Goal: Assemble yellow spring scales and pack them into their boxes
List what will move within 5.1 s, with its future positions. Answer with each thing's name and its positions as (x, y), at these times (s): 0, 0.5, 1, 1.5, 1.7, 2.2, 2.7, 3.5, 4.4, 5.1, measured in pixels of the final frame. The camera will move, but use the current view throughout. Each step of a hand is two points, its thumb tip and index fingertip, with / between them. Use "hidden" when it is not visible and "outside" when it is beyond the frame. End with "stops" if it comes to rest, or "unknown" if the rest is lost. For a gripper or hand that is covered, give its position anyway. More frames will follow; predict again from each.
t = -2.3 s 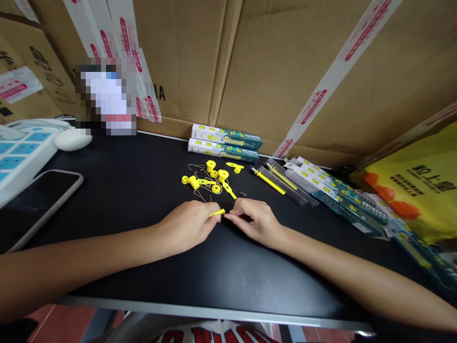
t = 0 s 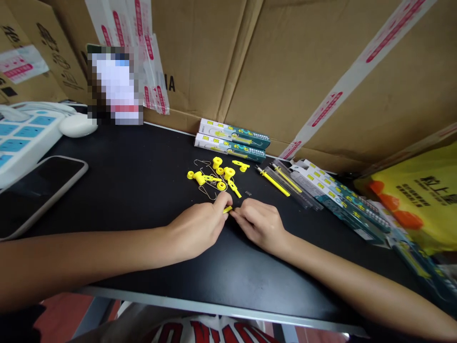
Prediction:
left hand: (224, 214)/(230, 207) (225, 215)/(234, 206) (224, 222)/(229, 219) (223, 213)/(221, 218) (221, 212)/(216, 219) (222, 216)/(218, 225) (222, 219)/(217, 222) (223, 217)/(229, 202) (234, 225)/(228, 199) (232, 232)/(219, 219)
right hand: (233, 213)/(241, 226) (234, 216)/(238, 225) (234, 219)/(237, 227) (234, 212)/(238, 218) (232, 216)/(236, 219) (233, 218)/(244, 226) (233, 217)/(245, 229) (232, 215)/(242, 226) (232, 217)/(236, 209) (230, 217)/(231, 212)

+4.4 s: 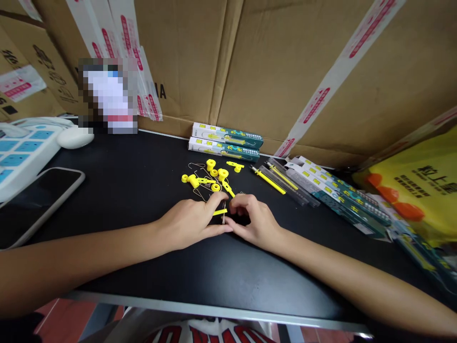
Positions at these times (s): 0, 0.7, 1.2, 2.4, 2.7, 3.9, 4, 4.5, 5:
yellow scale rod with spring and hook: (219, 212) (222, 215) (224, 220) (218, 207) (221, 182) (202, 176) (206, 189) (212, 222) (216, 219)
left hand: (228, 225)/(222, 200) (227, 233)/(214, 221) (231, 241)/(216, 227) (221, 211)/(216, 202) (213, 185)/(205, 153) (203, 160)/(195, 164) (212, 172)/(203, 174) (228, 209)/(218, 211) (229, 204)/(223, 202)
right hand: (226, 218)/(229, 210) (225, 218)/(225, 213) (229, 209)/(233, 219) (225, 208)/(229, 215) (239, 184)/(236, 196) (225, 205)/(218, 208) (225, 202)/(219, 206) (230, 195)/(225, 196) (232, 194)/(227, 195)

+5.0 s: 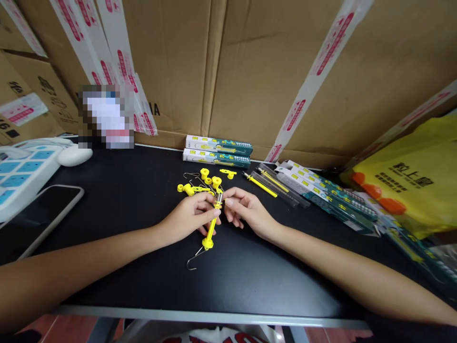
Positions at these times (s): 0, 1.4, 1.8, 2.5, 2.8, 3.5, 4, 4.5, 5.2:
yellow scale rod with spring and hook: (212, 226) (202, 215) (194, 210) (192, 212) (193, 212) (192, 214) (193, 211) (193, 209) (195, 208)
flat yellow adjuster piece: (228, 172) (228, 172) (226, 172) (223, 183) (216, 189) (214, 191) (213, 195) (215, 193) (218, 202)
left hand: (223, 210)/(218, 208) (212, 195)/(210, 189) (208, 195)/(207, 191) (212, 193)/(208, 194) (211, 191)/(207, 195) (211, 194)/(205, 196) (212, 196)/(208, 197) (212, 196)/(206, 199) (210, 201)/(208, 203)
right hand: (225, 200)/(221, 202) (244, 176)/(240, 172) (227, 172)/(230, 172) (225, 186)/(232, 185) (219, 193)/(228, 192) (218, 195)/(227, 197) (217, 198)/(218, 200) (219, 195)/(218, 200) (218, 193)/(222, 201)

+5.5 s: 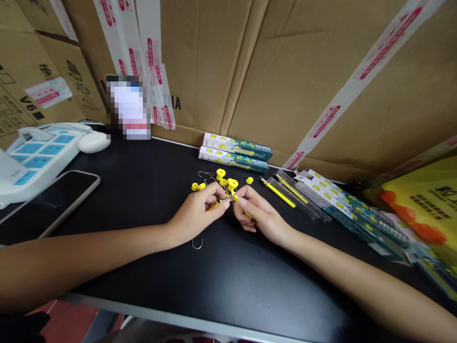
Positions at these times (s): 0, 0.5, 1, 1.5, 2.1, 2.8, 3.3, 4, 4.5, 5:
left hand: (228, 203)/(224, 204) (228, 202)/(223, 203) (228, 203)/(225, 204) (227, 202)/(225, 204) (229, 203)/(224, 213) (230, 203)/(223, 213) (229, 203)/(219, 214) (230, 202)/(220, 212) (231, 200)/(222, 212) (232, 203)/(224, 213)

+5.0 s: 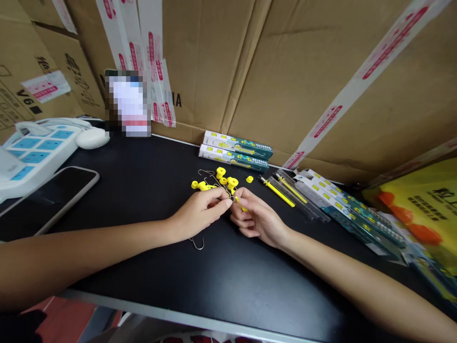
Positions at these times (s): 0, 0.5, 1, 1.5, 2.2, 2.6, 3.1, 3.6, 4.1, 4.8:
yellow scale rod with spring and hook: (209, 211) (208, 209) (208, 210) (208, 210) (207, 210) (207, 211) (206, 216) (205, 225) (209, 227) (206, 217)
flat yellow adjuster piece: (241, 206) (239, 208) (238, 208) (238, 209) (236, 206) (236, 208) (234, 202) (246, 203) (242, 199) (229, 178)
left hand: (233, 201)/(225, 211) (232, 199)/(225, 210) (233, 199)/(226, 210) (233, 200)/(224, 211) (232, 199)/(223, 210) (232, 200)/(223, 210) (230, 198)/(224, 213) (232, 201)/(223, 219) (243, 205)/(235, 219) (230, 189)/(230, 194)
right hand: (236, 197)/(243, 204) (234, 199)/(242, 207) (233, 201)/(241, 207) (233, 200)/(239, 207) (233, 198)/(236, 207) (233, 200)/(239, 208) (231, 204)/(238, 205) (240, 204)/(246, 208) (243, 202)/(238, 204) (293, 187)/(295, 185)

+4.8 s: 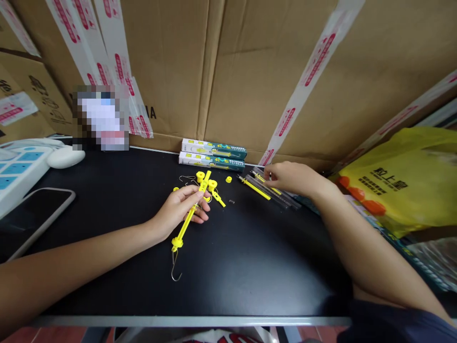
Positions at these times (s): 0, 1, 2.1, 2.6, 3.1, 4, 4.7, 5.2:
yellow scale rod with spring and hook: (187, 221) (188, 225) (187, 233) (191, 223) (205, 212) (232, 191) stops
flat yellow adjuster piece: (205, 182) (213, 188) (218, 195) (225, 190) (242, 185) (278, 150) (272, 156) (284, 148)
clear plastic scale tube: (275, 184) (256, 174) (244, 166) (238, 178) (247, 178) (293, 136) (287, 141) (293, 138)
left hand: (207, 191)/(209, 196) (211, 197)/(210, 204) (210, 202)/(211, 209) (205, 209)/(211, 197) (213, 209)/(215, 186) (218, 218)/(218, 200) (220, 221)/(218, 210) (222, 215)/(222, 220)
right hand: (266, 182)/(268, 181) (256, 180)/(257, 176) (232, 177)/(235, 173) (229, 186)/(226, 180) (220, 201)/(217, 196) (252, 165)/(249, 164) (250, 175)/(244, 170) (252, 177)/(250, 168)

